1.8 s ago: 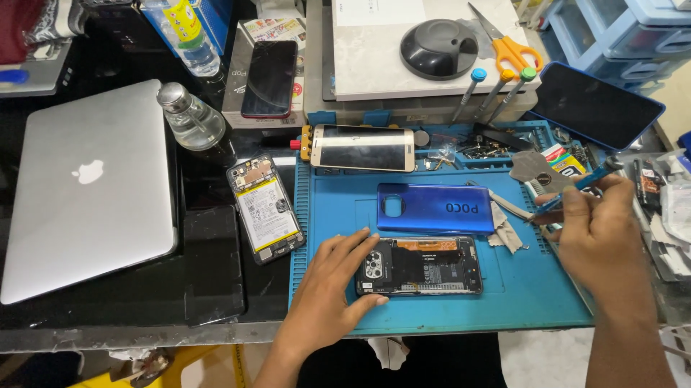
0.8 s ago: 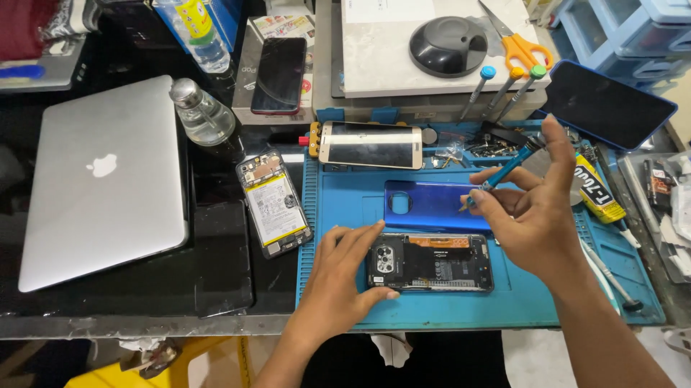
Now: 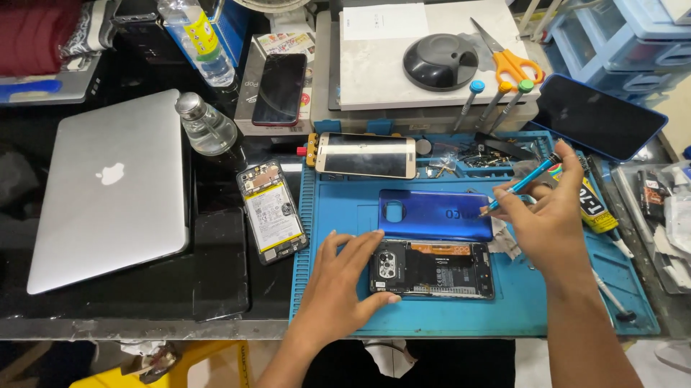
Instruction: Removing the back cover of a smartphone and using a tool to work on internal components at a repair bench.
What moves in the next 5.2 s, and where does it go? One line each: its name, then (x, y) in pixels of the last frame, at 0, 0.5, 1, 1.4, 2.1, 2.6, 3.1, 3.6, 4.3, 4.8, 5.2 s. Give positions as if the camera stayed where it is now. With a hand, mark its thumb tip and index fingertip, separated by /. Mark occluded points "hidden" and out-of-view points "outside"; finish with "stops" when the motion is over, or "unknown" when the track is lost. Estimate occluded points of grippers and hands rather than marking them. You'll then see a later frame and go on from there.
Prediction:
blue precision screwdriver: (521, 184) (504, 183) (438, 214) (431, 216) (423, 223) (421, 222) (413, 226) hidden hidden hidden hidden
blue POCO phone back cover: (435, 214) (429, 207) (400, 207) stops
right hand: (499, 194)/(551, 145) (484, 194)/(535, 144) (421, 235)/(450, 178) (416, 241)/(438, 187) (415, 245)/(427, 201) (404, 230)/(424, 207) (402, 228)/(421, 219) (408, 237)/(434, 223) (409, 238)/(429, 225) (408, 238)/(429, 228) (411, 239)/(424, 232)

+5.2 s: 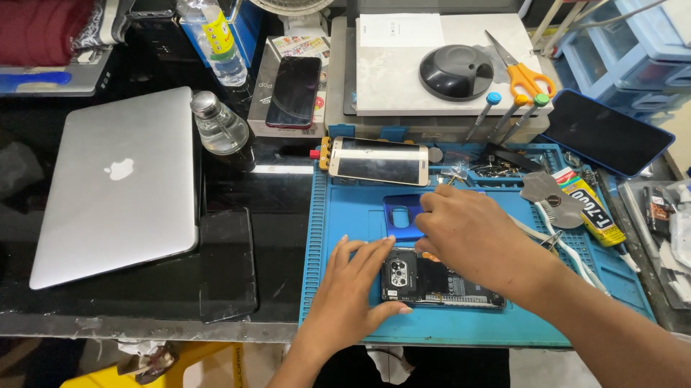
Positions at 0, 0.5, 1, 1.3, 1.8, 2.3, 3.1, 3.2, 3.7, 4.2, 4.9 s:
left hand: (410, 311)/(392, 239) (411, 311)/(393, 238) (408, 310)/(394, 238) (409, 310)/(393, 237) (414, 312)/(403, 254) (412, 312)/(399, 252) (411, 310)/(396, 246) stops

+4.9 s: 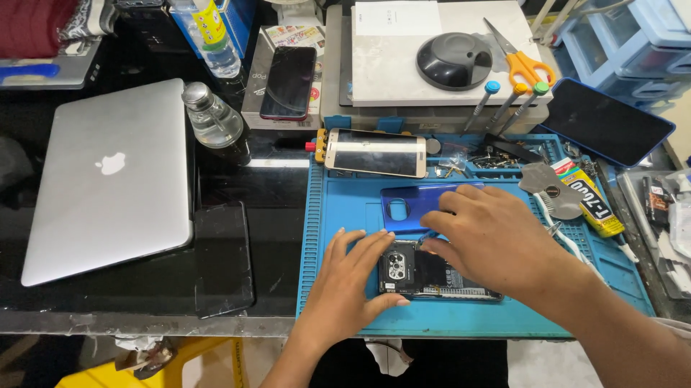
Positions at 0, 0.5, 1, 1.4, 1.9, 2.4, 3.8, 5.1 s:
blue precision screwdriver: (429, 234) (430, 235) (432, 233) (428, 237) (434, 220) (440, 216) (429, 225) hidden
left hand: (407, 303)/(391, 235) (408, 303)/(391, 236) (396, 274)/(398, 229) (402, 227)/(408, 223) (409, 236)/(407, 226) (407, 228)/(400, 225) (393, 201)/(394, 180) (364, 173)/(370, 181)
right hand: (424, 247)/(432, 230) (425, 246)/(431, 228) (426, 244)/(432, 230) (433, 240)/(433, 237) (444, 224)/(439, 215) (448, 222)/(440, 212) (437, 229)/(429, 222) (402, 229)/(402, 229)

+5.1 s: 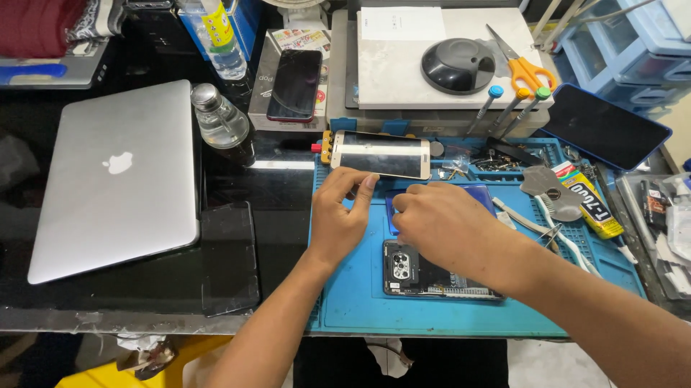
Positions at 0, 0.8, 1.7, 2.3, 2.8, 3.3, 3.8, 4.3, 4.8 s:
blue precision screwdriver: hidden (403, 236) (406, 232) (409, 228) (406, 228) (415, 218) (420, 220) (421, 221) (391, 172)
left hand: (374, 175)/(379, 182) (374, 175)/(379, 183) (382, 178)/(386, 186) (392, 189)/(394, 193) (400, 251)/(415, 233) (410, 244)/(397, 240) (411, 245)/(399, 243) (413, 246)/(401, 243) (399, 209)/(404, 201)
right hand: (410, 230)/(410, 230) (414, 233)/(408, 221) (410, 238)/(415, 220) (409, 217)/(392, 187) (413, 220)/(397, 194) (555, 114)/(567, 85) (586, 139)/(615, 104) (615, 146)/(628, 108) (643, 170)/(631, 138)

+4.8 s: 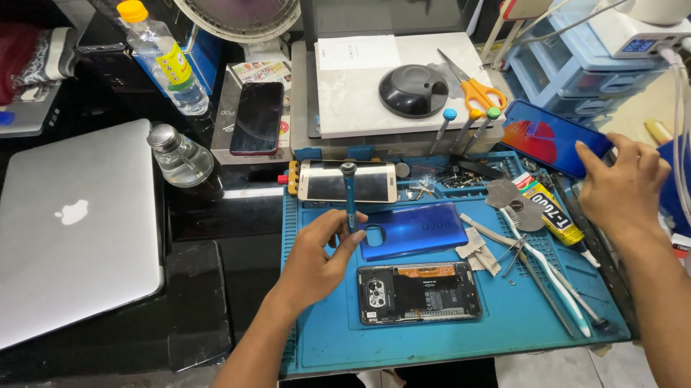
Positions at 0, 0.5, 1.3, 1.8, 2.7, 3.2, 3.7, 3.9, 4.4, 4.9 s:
blue precision screwdriver: (350, 199) (369, 199) (378, 207) (378, 207) (404, 244) (412, 232) (411, 233) (413, 233) (419, 227) (415, 231)
left hand: (361, 235)/(366, 227) (364, 237)/(370, 219) (369, 243)/(373, 228) (369, 244)/(373, 226) (380, 263)/(388, 246) (375, 257)/(388, 239) (376, 253)/(384, 234) (376, 250)/(385, 231) (372, 246)/(368, 211) (373, 248)/(372, 212)
right hand: (591, 174)/(576, 146) (577, 149)/(577, 120) (583, 133)/(580, 112) (602, 184)/(580, 150) (418, 257)/(407, 208) (425, 221)/(413, 213) (431, 226)/(417, 218) (433, 226)/(419, 217) (442, 226)/(435, 217) (438, 232)/(431, 220)

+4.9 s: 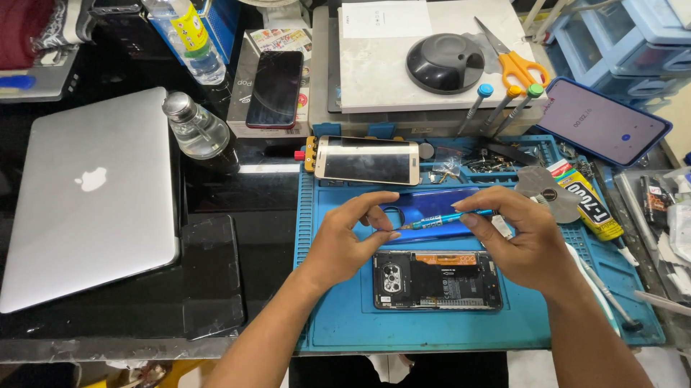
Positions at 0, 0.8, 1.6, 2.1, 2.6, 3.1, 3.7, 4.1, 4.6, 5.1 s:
blue precision screwdriver: (443, 220) (457, 205) (441, 211) (428, 218) (448, 217) (450, 217) (447, 217) (430, 226) (421, 231) (399, 232)
left hand: (396, 235)/(397, 197) (357, 222)/(358, 221) (375, 217)/(387, 207) (380, 215)/(392, 213) (400, 236)/(406, 228) (401, 237)/(405, 235) (362, 195)/(364, 219) (359, 194)/(363, 216) stops
right hand: (469, 222)/(462, 208) (478, 206)/(474, 192) (460, 221)/(457, 206) (453, 227)/(446, 227) (452, 211)/(460, 180) (442, 223)/(465, 172) (434, 223)/(462, 183) (419, 236)/(434, 190) (410, 241)/(424, 197) (384, 243)/(388, 205)

